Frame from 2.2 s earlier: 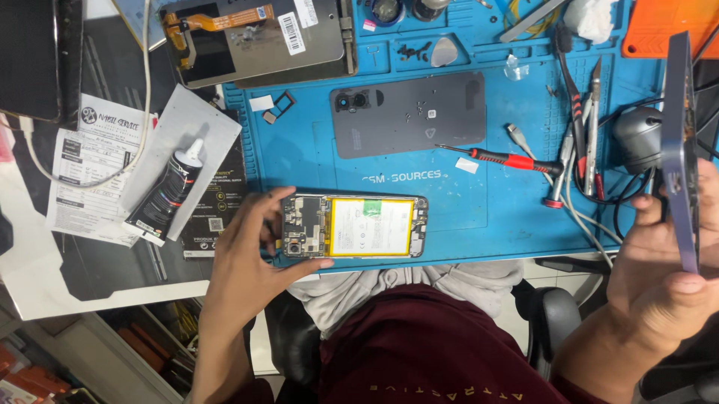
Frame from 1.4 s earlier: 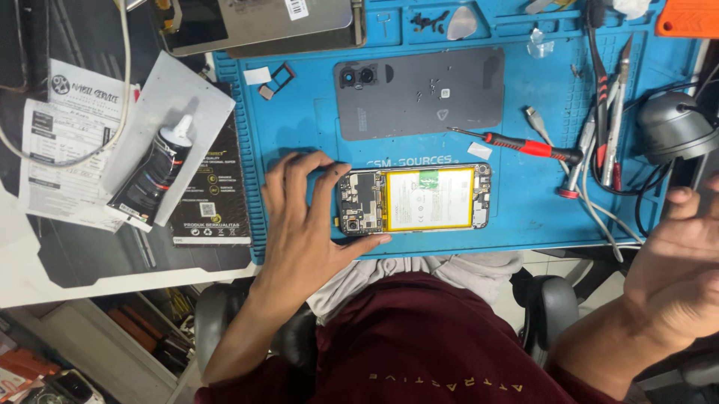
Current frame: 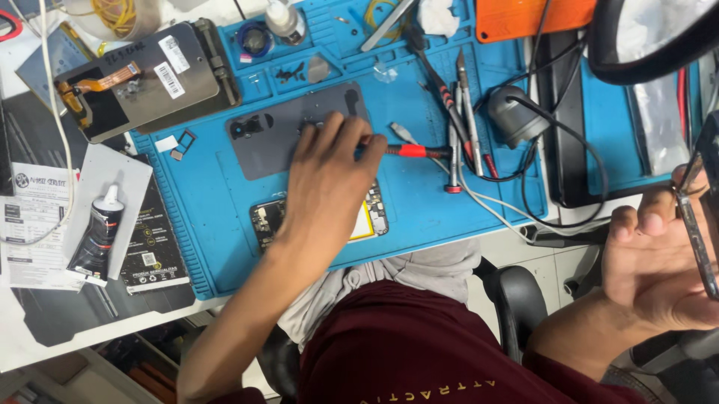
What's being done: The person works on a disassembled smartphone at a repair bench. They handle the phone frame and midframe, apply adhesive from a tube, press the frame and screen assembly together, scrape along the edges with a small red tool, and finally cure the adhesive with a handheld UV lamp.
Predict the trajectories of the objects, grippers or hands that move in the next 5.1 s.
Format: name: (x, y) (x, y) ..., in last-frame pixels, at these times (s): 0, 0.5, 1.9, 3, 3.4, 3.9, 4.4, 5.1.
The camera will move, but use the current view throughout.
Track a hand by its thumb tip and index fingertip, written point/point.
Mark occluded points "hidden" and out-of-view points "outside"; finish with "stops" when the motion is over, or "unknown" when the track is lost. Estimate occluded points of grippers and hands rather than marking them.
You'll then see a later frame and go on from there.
hollow phone midframe: (699, 219) (718, 221) (451, 213) (305, 235) (282, 266) (175, 263) (85, 309) (60, 322)
red and black screwdriver: (407, 150) (443, 120) hidden (378, 128) stops
left hand: (361, 170)/(375, 144) (408, 106)/(431, 95) (171, 316)/(180, 315) (262, 328)/(182, 207) (227, 351)/(175, 216) (75, 260)/(159, 172) (51, 282)/(106, 202) (56, 273)/(96, 215)
right hand: outside/(681, 199) outside (473, 291)/(504, 245) (379, 289)/(430, 166) (371, 325)/(409, 183) (518, 192)/(370, 144) (504, 178)/(355, 147) (380, 239)/(400, 225)

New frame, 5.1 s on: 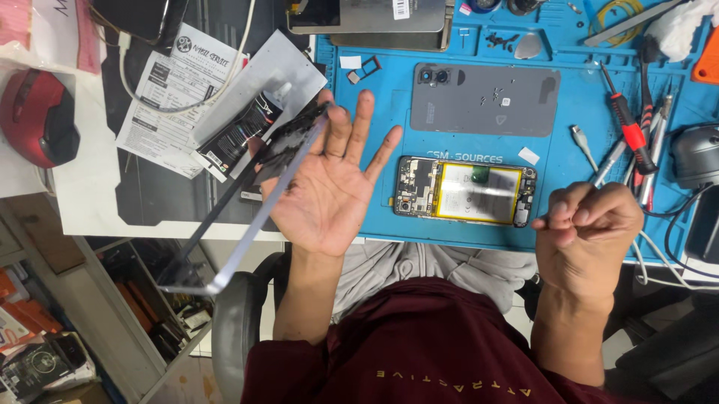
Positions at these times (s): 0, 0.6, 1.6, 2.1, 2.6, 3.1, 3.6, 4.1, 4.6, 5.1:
hollow phone midframe: (247, 200) (346, 234) (239, 221) (266, 216) (268, 212) (270, 210) (270, 211) (271, 211) (269, 211) (264, 213)
grey phone back cover: (484, 99) (484, 99) (484, 99) (484, 99) (464, 119) (466, 117) (465, 116) (465, 117) (466, 114) (470, 109)
left hand: (251, 150)/(329, 106) (264, 166)/(360, 118) (162, 180)/(228, 122) (190, 172)/(258, 117) (194, 167)/(264, 113) (194, 165)/(266, 114) (195, 168)/(267, 117) (197, 168)/(268, 117) (196, 167)/(268, 119) (196, 169)/(267, 123)
right hand: (565, 229)/(578, 223) (574, 228)/(587, 226) (664, 191)/(686, 156) (534, 139)/(544, 97) (507, 165)/(519, 131) (503, 160)/(538, 73) (495, 167)/(525, 70) (507, 139)/(512, 64) (528, 98)/(519, 77) unknown

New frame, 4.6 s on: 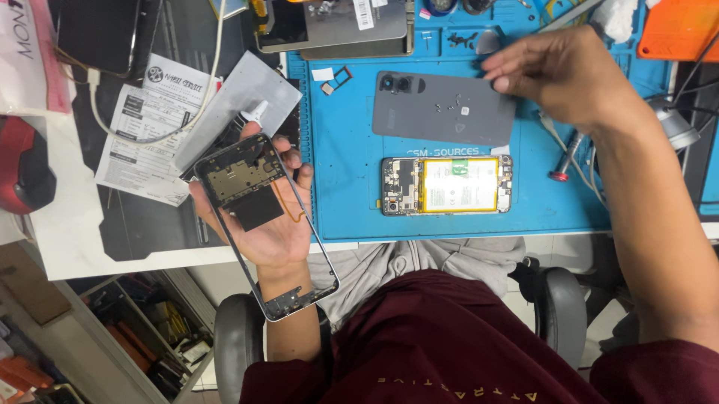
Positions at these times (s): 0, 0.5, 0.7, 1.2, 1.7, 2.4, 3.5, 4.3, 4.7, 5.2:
opened phone body with yellow-edged battery: (446, 185) (446, 185) (446, 185) (446, 185) (446, 185) (446, 185) (456, 232) (465, 211) (476, 211) (473, 210)
hollow phone midframe: (266, 227) (262, 228) (263, 228) (288, 192) (307, 138) (345, 131) stops
grey phone back cover: (445, 109) (449, 103) (451, 101) (455, 95) (471, 97) stops
left hand: (189, 191)/(255, 135) (189, 192)/(256, 139) (190, 193)/(258, 139) (202, 207)/(227, 134) (324, 190)/(232, 159) (414, 226)/(389, 153) (418, 236)/(409, 190) (445, 198)/(419, 130) (442, 202)/(428, 130) (463, 209)/(454, 158)

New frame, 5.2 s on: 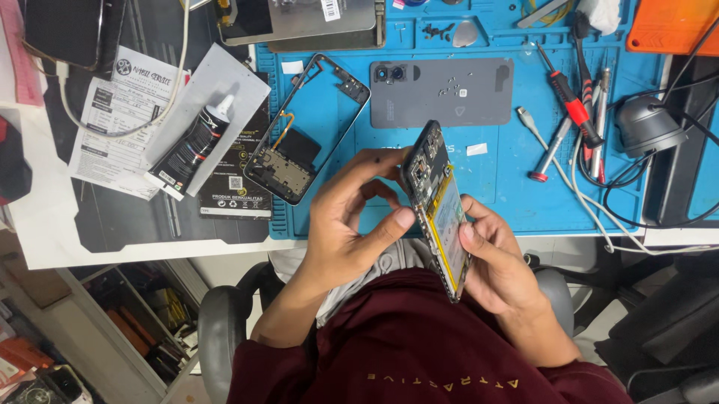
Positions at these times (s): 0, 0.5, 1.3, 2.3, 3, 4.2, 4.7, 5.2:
opened phone body with yellow-edged battery: (438, 211) (439, 208) (466, 165) (624, 92) (412, 200) (415, 194) stops
hollow phone midframe: (308, 128) (308, 128) (302, 130) (179, 216) (282, 185) (413, 190) (415, 196) (426, 190)
left hand: (411, 213)/(403, 159) (403, 203)/(392, 151) (302, 200)/(224, 135) (46, 289)/(75, 185) (160, 233)/(170, 143) (383, 242)/(356, 184) (376, 230)/(366, 137) (379, 226)/(355, 132)
right hand: (465, 226)/(445, 211) (469, 223)/(451, 210) (507, 167)/(503, 150) (660, 108)/(650, 106) (443, 192)/(437, 176) (649, 61)/(687, 26) unknown

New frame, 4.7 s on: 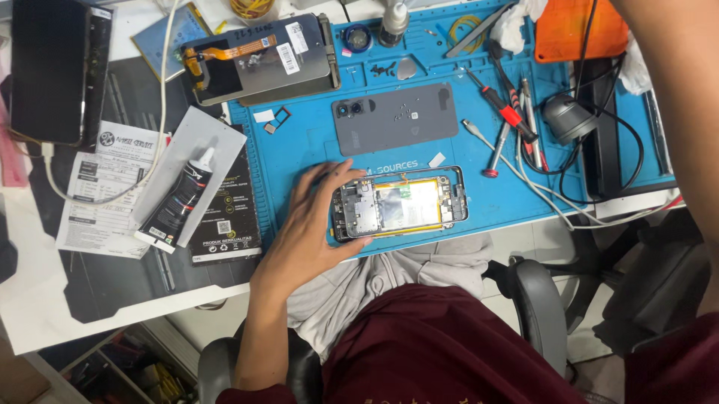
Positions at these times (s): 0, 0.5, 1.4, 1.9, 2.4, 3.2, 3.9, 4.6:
hollow phone midframe: (399, 203) (407, 195) (407, 195) (406, 195) (418, 231) (447, 282) (452, 288) (439, 261)
black adhesive syringe: hidden hidden (432, 258) (317, 186) (316, 176) stops
left hand: (369, 243)/(346, 158) (371, 237)/(336, 154) (423, 270)/(419, 248) (314, 207)/(303, 184) (329, 189)/(338, 176) (409, 258)/(394, 255) (417, 266)/(401, 258) (272, 144)/(242, 160)

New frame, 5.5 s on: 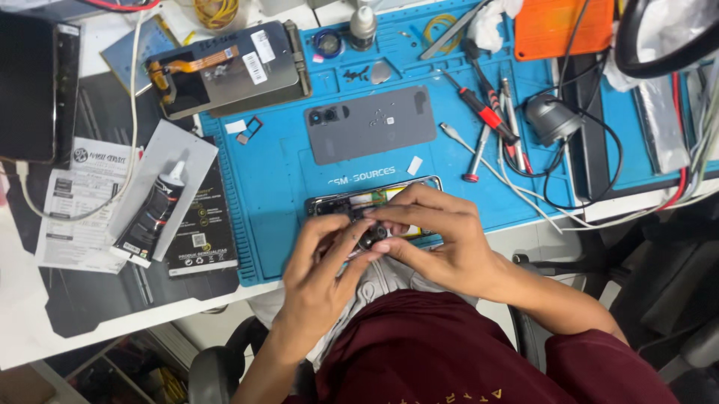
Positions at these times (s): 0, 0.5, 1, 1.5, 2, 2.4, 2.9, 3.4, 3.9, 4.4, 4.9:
red and black screwdriver: (483, 111) (483, 111) (483, 111) (483, 111) (483, 111) (483, 111) (483, 111) (486, 113) (431, 217) (435, 232) (439, 230)
black adhesive syringe: (371, 235) (377, 256) (356, 279) (247, 196) (244, 179) (264, 180) (268, 180) (340, 176) (334, 184) (416, 210) (429, 206)
small black syringe cap: hidden hidden (387, 266) (413, 152) (430, 149) (430, 155) stops
left hand: (381, 252)/(367, 216) (377, 260)/(372, 228) (371, 292)/(359, 251) (268, 197)/(241, 184) (265, 184)/(245, 167) (276, 186)/(260, 162) (286, 194)/(258, 170) (368, 187)/(321, 135) (365, 201)/(322, 149) (421, 223)/(403, 176) (434, 219)/(426, 185)
right hand: (379, 247)/(374, 211) (389, 262)/(390, 243) (412, 273)/(400, 273) (420, 163)/(417, 151) (435, 163)/(432, 141) (538, 97)/(543, 89) (493, 121)/(501, 115) (490, 128)/(496, 112) (444, 230)/(447, 211) (433, 237)/(435, 218) (436, 233)/(439, 216)

